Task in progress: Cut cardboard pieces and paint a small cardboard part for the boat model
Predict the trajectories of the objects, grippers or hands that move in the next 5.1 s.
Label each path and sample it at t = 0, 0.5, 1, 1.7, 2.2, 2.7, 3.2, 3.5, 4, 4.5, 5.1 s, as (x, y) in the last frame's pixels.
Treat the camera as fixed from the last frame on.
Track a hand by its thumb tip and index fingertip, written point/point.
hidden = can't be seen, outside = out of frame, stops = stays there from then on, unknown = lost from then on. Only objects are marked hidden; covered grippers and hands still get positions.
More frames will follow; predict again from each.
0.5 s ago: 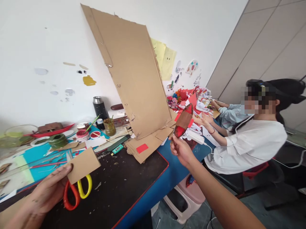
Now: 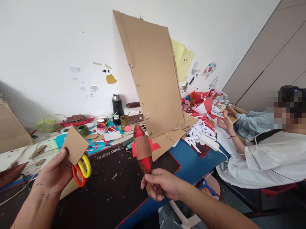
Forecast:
red and yellow handled scissors: (79, 165) (62, 173) (72, 172) (73, 170) (79, 174) (95, 184) (121, 167) (121, 171) (114, 175) (115, 175) (116, 174)
small red and brown model boat: (142, 148) (99, 155) (95, 157) (101, 155) (114, 159) stops
rectangular cardboard strip: (75, 145) (57, 148) (70, 148) (67, 148) (78, 151) (78, 152) (78, 153) (84, 145) (99, 148) (101, 150) (101, 150)
left hand: (71, 149)/(76, 140) (47, 150)/(45, 138) (60, 152)/(63, 143) (61, 152)/(61, 143) (68, 156)/(74, 147) unknown
right hand: (144, 174)/(143, 189) (108, 178)/(112, 190) (109, 166)/(115, 178) (121, 159)/(125, 168) (110, 169)/(113, 177) (85, 195)/(84, 190) (119, 167)/(111, 168) (125, 172)/(108, 172) (101, 178)/(101, 177) (101, 179)/(104, 177) (103, 178)/(107, 180)

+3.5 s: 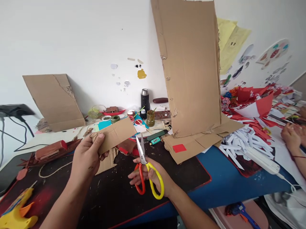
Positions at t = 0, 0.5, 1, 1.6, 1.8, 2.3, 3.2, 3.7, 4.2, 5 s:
red and yellow handled scissors: (145, 167) (138, 168) (139, 168) (140, 168) (141, 168) (143, 172) (149, 169) (152, 170) (153, 173) hidden
rectangular cardboard strip: (116, 134) (127, 139) (129, 142) (129, 142) (130, 143) (133, 150) (140, 146) (144, 148) (146, 151) hidden
left hand: (107, 132)/(102, 139) (119, 134)/(115, 143) (124, 138)/(117, 145) (123, 139)/(117, 147) (124, 141)/(118, 147) (126, 148)/(120, 152) (62, 115)/(100, 108) (123, 118)/(129, 103) (138, 99)/(156, 97) (169, 162)/(172, 140)
right hand: (149, 170)/(133, 163) (128, 169)/(127, 166) (127, 169)/(130, 167) (129, 168)/(132, 171) (128, 171)/(133, 172) (125, 177)/(133, 176) (138, 163)/(140, 170) (144, 165)/(143, 172) (145, 168)/(143, 174) unknown

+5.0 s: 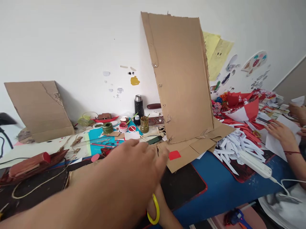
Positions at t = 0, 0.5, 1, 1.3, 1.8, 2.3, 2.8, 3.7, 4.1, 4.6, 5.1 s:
red and yellow handled scissors: hidden hidden hidden (129, 186) (122, 183) (121, 186) (121, 188) (122, 190) (122, 199) (124, 205) (135, 200)
rectangular cardboard strip: hidden hidden hidden (122, 163) (114, 160) (113, 164) (112, 169) (115, 176) (115, 182) (111, 192) (88, 191)

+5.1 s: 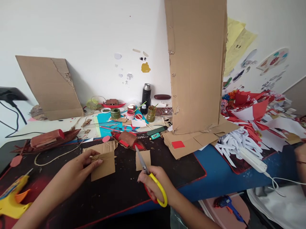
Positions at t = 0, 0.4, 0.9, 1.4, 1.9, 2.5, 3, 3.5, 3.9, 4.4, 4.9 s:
red and yellow handled scissors: (149, 175) (167, 159) (169, 157) (169, 157) (166, 161) (173, 148) (175, 150) (175, 147) stops
rectangular cardboard strip: (103, 165) (98, 159) (98, 163) stops
small cardboard square: (143, 160) (143, 160) (146, 160) (148, 159) (148, 159) (150, 160) (149, 163) (145, 167) (143, 167) (151, 152) (150, 153)
left hand: (104, 158)/(100, 157) (98, 153)/(95, 152) (137, 163)/(137, 152) (136, 165)/(139, 151) (136, 166)/(139, 152) (139, 160)/(134, 162) (141, 162)/(135, 164) (139, 164)/(139, 163) (137, 164)/(140, 161) (126, 153)/(125, 147) (140, 160)/(135, 167)
right hand: (136, 173)/(140, 180) (159, 160)/(165, 161) (163, 161)/(169, 152) (163, 161)/(169, 153) (159, 162)/(166, 157) (166, 148)/(174, 146) (171, 154)/(174, 148) (158, 157)/(156, 154) (139, 166)/(141, 169) (148, 154)/(149, 157) (144, 158)/(146, 162)

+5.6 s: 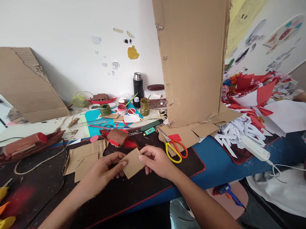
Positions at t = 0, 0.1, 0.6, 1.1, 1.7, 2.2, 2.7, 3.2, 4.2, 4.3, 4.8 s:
small red and brown model boat: (118, 137) (118, 137) (118, 137) (118, 137) (121, 135) (116, 138) (115, 141) (114, 141) (113, 142) stops
small cardboard square: (133, 163) (134, 164) (128, 175) (130, 158) (134, 142) (127, 137) (119, 142) (117, 142) stops
left hand: (131, 161)/(128, 165) (132, 163)/(128, 168) (127, 164)/(127, 173) (120, 153)/(121, 157) (122, 141)/(120, 129) (117, 142)/(118, 127) (112, 137)/(119, 131) (114, 135)/(117, 135) (110, 135)/(115, 136) stops
right hand: (137, 157)/(139, 158) (137, 157)/(139, 159) (134, 161)/(130, 160) (138, 154)/(138, 156) (143, 140)/(142, 143) (137, 134)/(135, 137) (128, 138)/(125, 140) (125, 138)/(122, 140) (124, 138)/(119, 136) (123, 138)/(119, 136) (123, 137)/(121, 137)

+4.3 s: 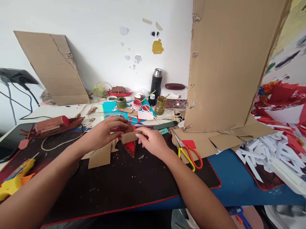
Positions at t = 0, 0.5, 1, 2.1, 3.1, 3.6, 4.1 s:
red and yellow handled scissors: (184, 149) (184, 149) (184, 149) (184, 149) (183, 157) (149, 198) (153, 181)
small red and brown model boat: (128, 138) (127, 138) (124, 137) (110, 141) stops
small cardboard square: (130, 137) (130, 136) (139, 130) hidden (100, 147) (135, 184) (116, 150)
right hand: (137, 135)/(133, 132) (137, 134)/(135, 134) (146, 127)/(146, 130) (170, 150)/(169, 146) (185, 162)/(186, 158) (151, 211)/(148, 191) (153, 183)/(140, 173)

